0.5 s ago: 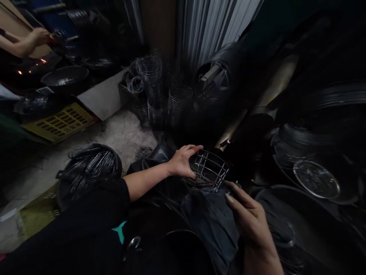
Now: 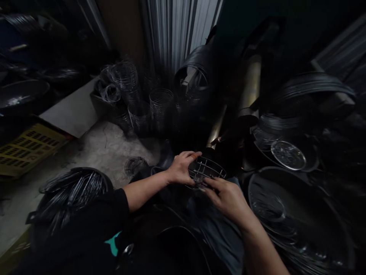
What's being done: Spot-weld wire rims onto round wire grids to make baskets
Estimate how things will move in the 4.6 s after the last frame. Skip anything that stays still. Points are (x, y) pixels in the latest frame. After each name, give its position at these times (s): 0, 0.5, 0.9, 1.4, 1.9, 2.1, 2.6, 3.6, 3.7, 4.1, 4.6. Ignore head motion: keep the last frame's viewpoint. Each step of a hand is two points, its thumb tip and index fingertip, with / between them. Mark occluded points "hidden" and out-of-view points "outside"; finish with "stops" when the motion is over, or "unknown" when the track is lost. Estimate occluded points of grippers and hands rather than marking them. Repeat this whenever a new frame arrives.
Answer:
round wire grid basket: (206, 174) (205, 163) (211, 157) (214, 149) (214, 144) (215, 141) (213, 141) (213, 144) (210, 154) (199, 170) (206, 163)
handful of short wire pieces: (205, 185) hidden hidden hidden hidden (229, 155) (222, 174) (218, 195) (211, 198) hidden hidden
left hand: (199, 187)/(203, 153) (199, 174)/(201, 145) (205, 170)/(204, 139) (208, 160)/(206, 131) (208, 152)/(207, 126) (210, 147)/(206, 122) (202, 151)/(195, 131) (200, 157)/(194, 136) (195, 163)/(193, 139) (190, 178)/(186, 140) (197, 173)/(195, 142)
right hand: (206, 186)/(200, 182) (207, 178)/(202, 169) (215, 169)/(208, 166) (217, 156)/(213, 154) (220, 148)/(217, 143) (232, 155)/(236, 147) (219, 174)/(220, 169) (214, 198)/(216, 189) (210, 199)/(208, 191) (198, 177)/(195, 176) (212, 175)/(206, 170)

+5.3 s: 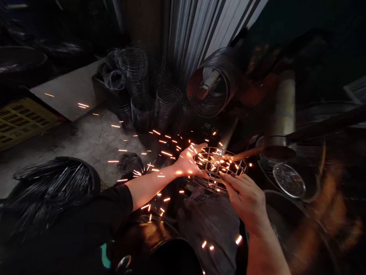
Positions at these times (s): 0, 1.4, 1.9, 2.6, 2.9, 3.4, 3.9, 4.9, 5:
round wire grid basket: (220, 168) (223, 157) (216, 165) (209, 191) (213, 186) (218, 176) (222, 170) (225, 162) (223, 160)
handful of short wire pieces: hidden (227, 183) (206, 206) hidden hidden hidden hidden (235, 179) (231, 181)
left hand: (209, 179)/(207, 145) (213, 162)/(209, 133) (195, 172)/(193, 147) (197, 195)/(205, 163) (201, 192)/(205, 160) (205, 182)/(208, 152) (207, 175)/(210, 147) (209, 165)/(213, 139) (210, 163)/(213, 137)
right hand: (226, 180)/(220, 176) (227, 183)/(229, 172) (206, 209)/(204, 194) (215, 209)/(208, 204) (217, 203)/(210, 192) (224, 192)/(215, 183) (228, 182)/(221, 174) (237, 180)/(241, 168) (232, 183)/(233, 173)

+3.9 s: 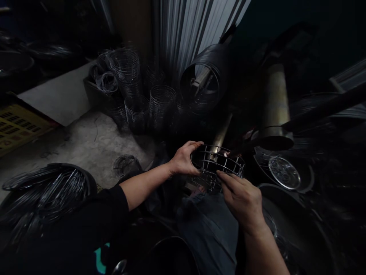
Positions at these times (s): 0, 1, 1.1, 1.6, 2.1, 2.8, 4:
round wire grid basket: (217, 167) (220, 159) (219, 157) (218, 156) (201, 183) (213, 176) (219, 156)
handful of short wire pieces: hidden (231, 175) (226, 178) (210, 194) hidden hidden (230, 177)
left hand: (203, 173)/(205, 144) (205, 163)/(208, 136) (206, 161)/(207, 135) (201, 167)/(193, 136) (184, 189)/(193, 156) (199, 184)/(207, 151) (208, 160)/(209, 130)
right hand: (224, 178)/(216, 171) (233, 176)/(235, 164) (227, 180)/(229, 169) (209, 197)/(207, 185) (198, 200)/(192, 196) (218, 190)/(211, 183) (233, 174)/(234, 165)

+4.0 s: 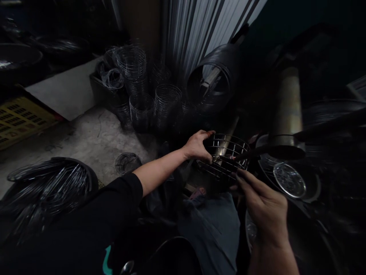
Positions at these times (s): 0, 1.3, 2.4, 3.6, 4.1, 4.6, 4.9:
round wire grid basket: (225, 159) (222, 178) (226, 160) (225, 161) (199, 190) (204, 201) (208, 189)
handful of short wire pieces: (236, 182) hidden (242, 175) hidden hidden hidden hidden
left hand: (213, 162)/(216, 132) (212, 187)/(216, 150) (220, 164)/(221, 135) (204, 166)/(203, 142) (190, 197)/(196, 158) (194, 211)/(205, 172) (197, 203)/(206, 165)
right hand: (239, 180)/(241, 170) (221, 191)/(215, 184) (242, 172)/(245, 165) unknown

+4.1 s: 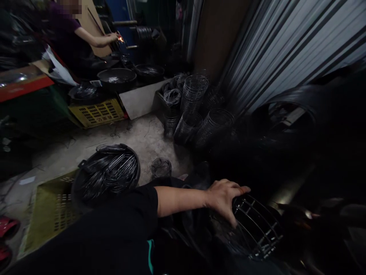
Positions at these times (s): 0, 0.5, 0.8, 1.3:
round wire grid basket: (252, 228) (260, 243) (267, 232) (284, 229)
left hand: (238, 229)/(252, 190) (245, 248)/(266, 210) (249, 240)/(267, 203) (268, 239)/(282, 198)

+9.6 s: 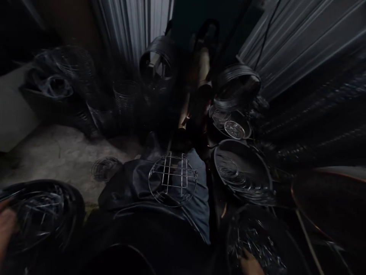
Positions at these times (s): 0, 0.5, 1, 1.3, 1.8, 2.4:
round wire grid basket: (173, 180) (173, 180) (173, 180) (172, 172) stops
bunch of thin wire rings: hidden (242, 181) (237, 179) (243, 179) (238, 88) (239, 90)
right hand: (241, 243)/(237, 230) (221, 170)/(223, 167) (239, 178)/(236, 177) (253, 177)/(248, 174) (249, 86)/(253, 80) (260, 78)/(263, 76)

